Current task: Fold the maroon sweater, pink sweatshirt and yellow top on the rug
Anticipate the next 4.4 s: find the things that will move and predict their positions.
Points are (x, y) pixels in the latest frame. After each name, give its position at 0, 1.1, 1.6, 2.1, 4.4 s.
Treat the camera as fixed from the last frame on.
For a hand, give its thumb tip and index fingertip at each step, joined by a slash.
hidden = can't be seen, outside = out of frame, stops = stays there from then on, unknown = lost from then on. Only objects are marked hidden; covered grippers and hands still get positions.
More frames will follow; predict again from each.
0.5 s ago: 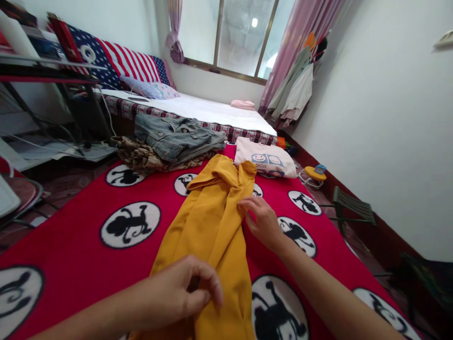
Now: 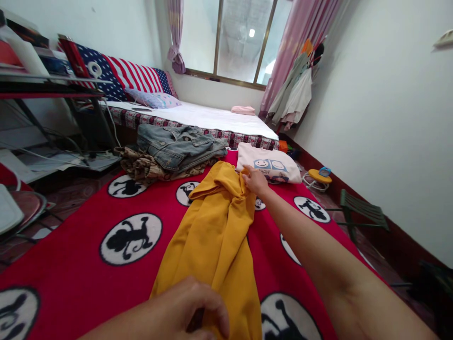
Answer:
mustard yellow top: (214, 241) (210, 250) (211, 232) (213, 229) (216, 237)
left hand: outside/(226, 334) (196, 330)/(199, 339) (244, 274)/(244, 248) (262, 319)/(264, 272) (233, 319)/(232, 313)
right hand: (243, 174)/(243, 165) (234, 202)/(232, 189) (253, 187)/(258, 182) (261, 183)/(262, 178) (244, 207)/(239, 202)

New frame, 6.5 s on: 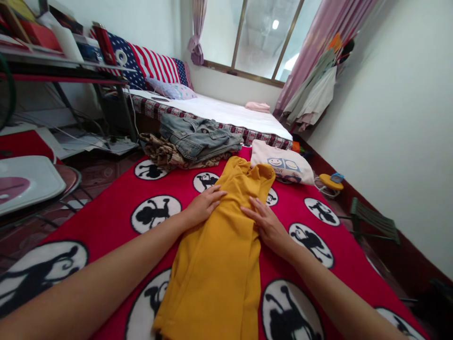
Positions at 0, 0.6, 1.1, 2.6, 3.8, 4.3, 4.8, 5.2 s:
mustard yellow top: (223, 241) (229, 243) (270, 215) (240, 196) hidden hidden (277, 149) (286, 154)
left hand: (218, 202)/(228, 194) (183, 264)/(203, 268) (230, 199)/(231, 195) (223, 186)/(226, 179) (220, 182)/(223, 182) stops
right hand: (257, 222)/(240, 209) (240, 267)/(225, 252) (270, 218)/(260, 220) (244, 208)/(244, 198) unknown

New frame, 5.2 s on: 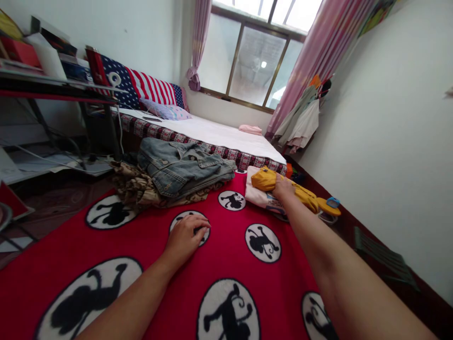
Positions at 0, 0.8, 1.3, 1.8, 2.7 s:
right hand: (273, 186)/(275, 175) (258, 198)/(256, 188) (258, 188)/(258, 183) (287, 192)/(292, 189) (214, 254)/(219, 233)

